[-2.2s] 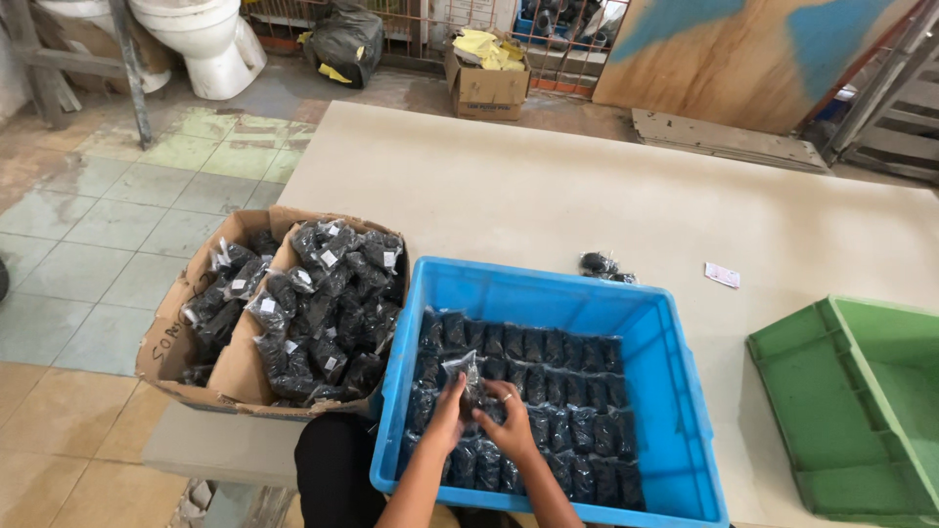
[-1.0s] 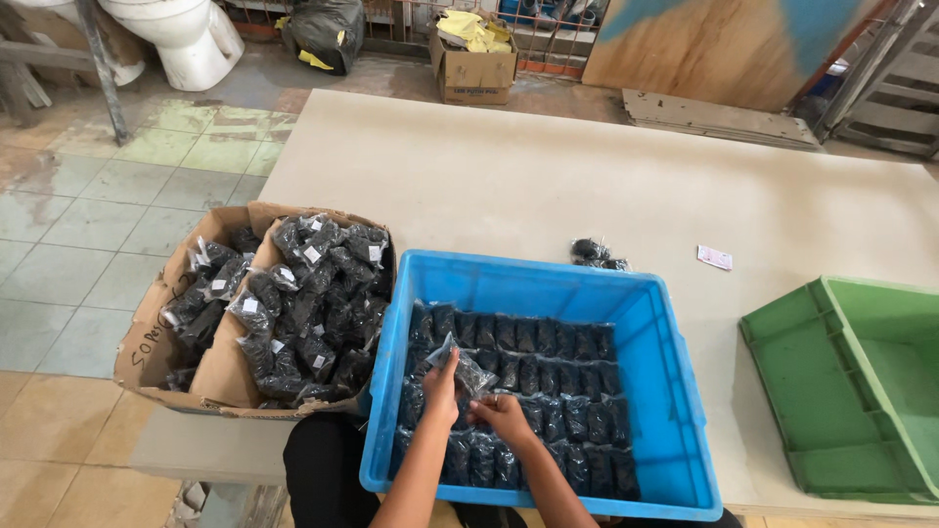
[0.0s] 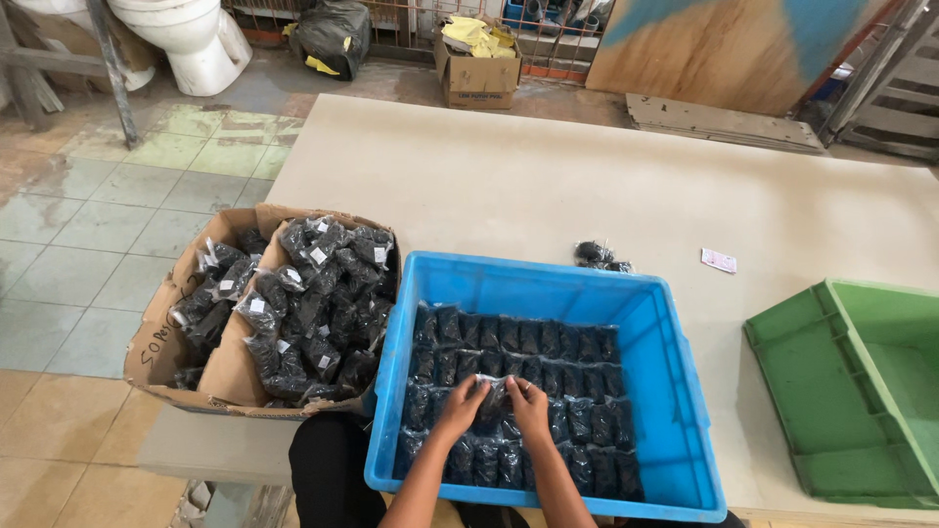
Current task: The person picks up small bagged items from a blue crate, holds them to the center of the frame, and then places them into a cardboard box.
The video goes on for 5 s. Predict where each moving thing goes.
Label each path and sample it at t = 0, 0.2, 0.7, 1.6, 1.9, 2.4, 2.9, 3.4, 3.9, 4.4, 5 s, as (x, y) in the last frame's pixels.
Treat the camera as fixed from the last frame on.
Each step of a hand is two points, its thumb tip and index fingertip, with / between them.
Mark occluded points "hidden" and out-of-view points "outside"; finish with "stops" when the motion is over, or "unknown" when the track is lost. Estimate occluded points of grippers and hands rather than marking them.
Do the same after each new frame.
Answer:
small clear bag of black parts: (491, 402) (491, 400) (477, 377) (493, 350) (492, 362) (493, 359) (484, 371) (487, 382) (473, 326) (464, 326) hidden
left hand: (487, 384)/(490, 381) (481, 380)/(485, 383) (479, 384)/(477, 371) (509, 364)/(498, 367) (507, 395)/(491, 374) (500, 381)/(489, 370) (494, 374)/(485, 371) (491, 386)/(485, 374) (481, 337)/(473, 327) (473, 330)/(467, 334) (376, 314)/(387, 298)
right hand: (508, 380)/(499, 383) (504, 381)/(497, 378) (480, 398)/(480, 399) (504, 348)/(500, 347) (496, 354)/(500, 352) (482, 399)/(491, 371) (479, 406)/(494, 360) (487, 418)/(491, 357) (472, 336)/(475, 309) (476, 341)/(471, 313) (384, 278)/(391, 263)

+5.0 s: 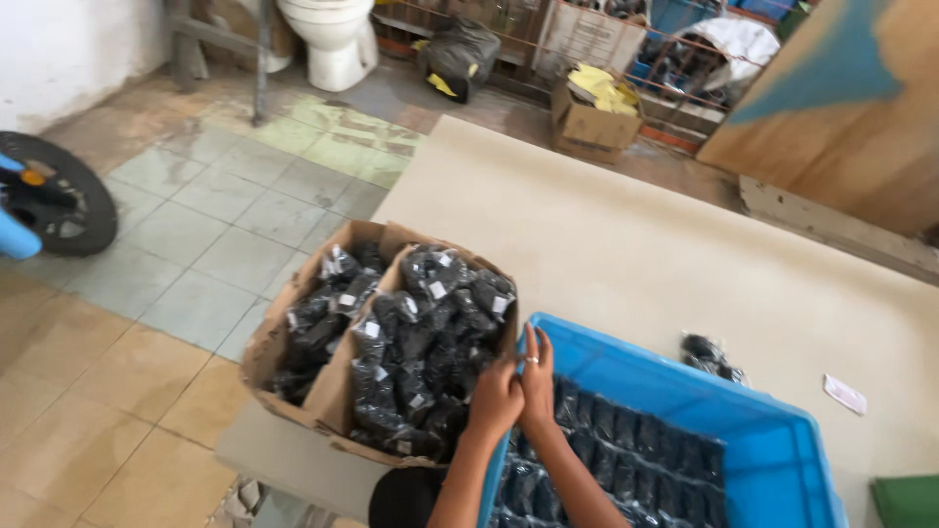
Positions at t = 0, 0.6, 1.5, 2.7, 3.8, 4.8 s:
small clear bag of black parts: hidden (457, 365) (589, 449) (619, 521) (605, 507) (610, 517)
left hand: (511, 382)/(523, 365) (455, 376)/(450, 370) (579, 429)/(582, 428) (628, 507)/(625, 501) outside/(617, 506) outside/(625, 508)
right hand: (527, 345)/(530, 326) (464, 372)/(467, 332) (578, 470)/(611, 431) (634, 507)/(628, 503) (630, 499)/(618, 498) (624, 495)/(615, 487)

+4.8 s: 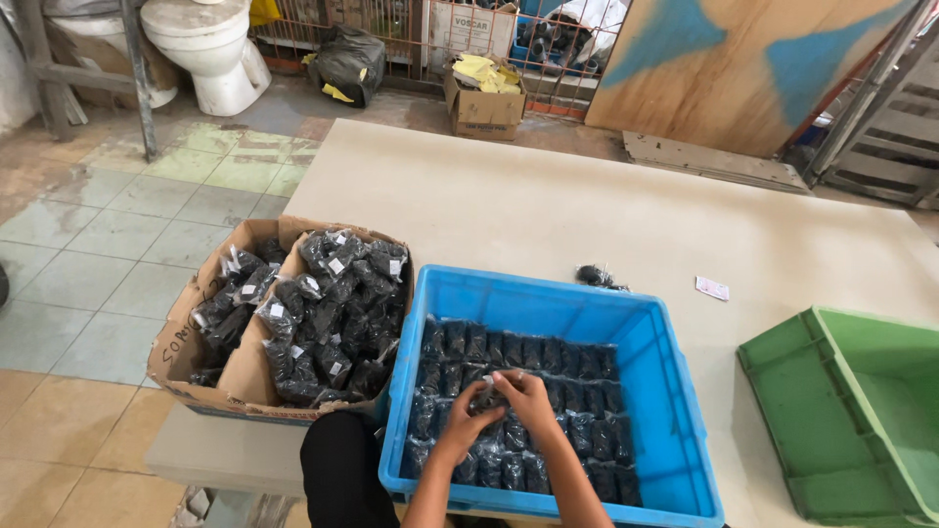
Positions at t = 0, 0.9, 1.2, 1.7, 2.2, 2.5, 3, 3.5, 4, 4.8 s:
small clear bag of black parts: (487, 396) (473, 378) (474, 372) (474, 377) (481, 385) (483, 391) (494, 379) (501, 381) (508, 386) (505, 399)
left hand: (503, 405)/(498, 387) (472, 364)/(471, 367) (469, 360)/(462, 359) (462, 361)/(459, 363) (476, 368)/(473, 371) (478, 375)/(475, 374) (501, 377)/(493, 362) (504, 394)/(502, 380) (508, 405)/(507, 394) (519, 416)/(511, 405)
right hand: (495, 376)/(492, 375) (500, 402)/(499, 394) (491, 400)/(502, 384) (486, 416)/(480, 417) (504, 407)/(501, 425) (507, 419)/(505, 438) (521, 410)/(519, 389) (507, 399)/(502, 384) (511, 393)/(513, 404) (513, 391)/(522, 409)

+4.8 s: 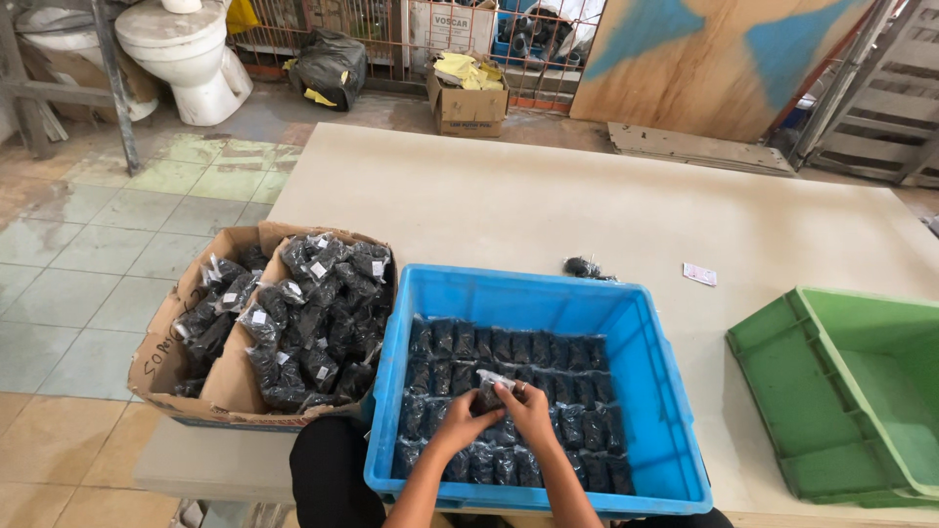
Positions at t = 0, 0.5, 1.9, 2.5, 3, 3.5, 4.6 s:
small clear bag of black parts: (491, 393) (491, 391) (489, 354) (487, 339) (474, 331) hidden hidden
left hand: (504, 410)/(498, 399) (500, 404)/(494, 404) (497, 357)/(483, 351) (495, 339)/(483, 328) (478, 351)/(476, 335) (346, 320)/(331, 297) (347, 375)/(331, 341)
right hand: (499, 385)/(509, 403) (505, 380)/(508, 394) (483, 383)/(504, 334) (483, 347)/(490, 324) (482, 359)/(482, 321) (351, 321)/(337, 270) (351, 354)/(356, 342)

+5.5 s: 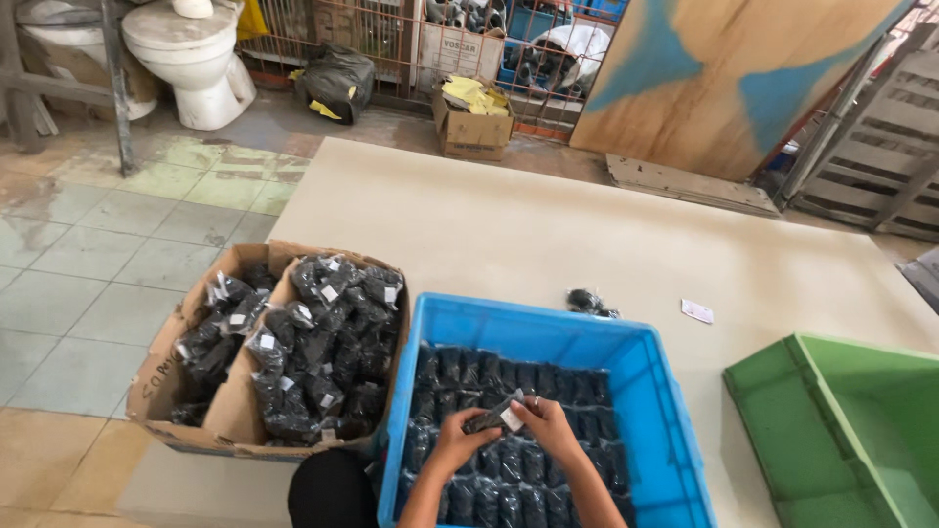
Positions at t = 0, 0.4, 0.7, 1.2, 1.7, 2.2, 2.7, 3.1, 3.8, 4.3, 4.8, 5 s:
small clear bag of black parts: (496, 417) (522, 444) (522, 441) (520, 459) (521, 464) (516, 450) (508, 448) (509, 448) (498, 430) (497, 429) (512, 427) (509, 426)
left hand: (501, 426)/(495, 417) (485, 423)/(515, 446) (519, 464)/(513, 448) (517, 444)/(512, 433) (517, 437)/(519, 443) (505, 421)/(508, 427) (512, 437)/(510, 436) (519, 450)/(511, 437) (516, 436)/(500, 427) (511, 440)/(502, 425) (518, 462)/(508, 438) (520, 463)/(507, 439)
right hand: (512, 401)/(519, 418) (538, 406)/(529, 416) (548, 417)/(526, 409) (538, 426)/(520, 424) (537, 437)/(522, 428) (500, 475)/(508, 469) (511, 466)/(505, 460) (501, 477)/(506, 458) (506, 456)/(500, 442) (500, 453)/(502, 429) (528, 412)/(524, 426) (527, 410)/(523, 426)

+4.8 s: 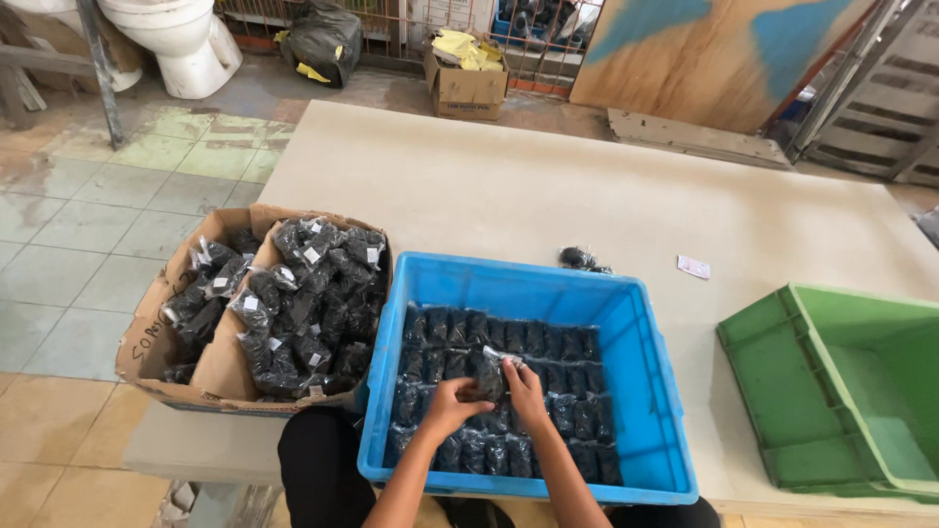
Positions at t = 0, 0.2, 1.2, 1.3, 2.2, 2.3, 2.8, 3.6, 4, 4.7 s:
small clear bag of black parts: (491, 374) (489, 374) (497, 387) (497, 387) (463, 376) (467, 373) (483, 368) (491, 378) (511, 341) (503, 327)
left hand: (494, 405)/(487, 385) (497, 407)/(486, 386) (504, 426)/(497, 406) (503, 416)/(497, 400) (438, 345)/(449, 359) (441, 341)/(452, 355) (450, 344)/(458, 347) (471, 356)/(476, 361) (515, 326)/(504, 322) (499, 345)/(499, 312)
right hand: (508, 360)/(505, 374) (507, 359)/(505, 374) (514, 365)/(505, 372) (516, 365)/(509, 382) (484, 404)/(480, 423) (487, 403)/(488, 422) (475, 405)/(470, 424) (500, 418)/(496, 373) (515, 363)/(516, 323) (501, 344)/(502, 309)

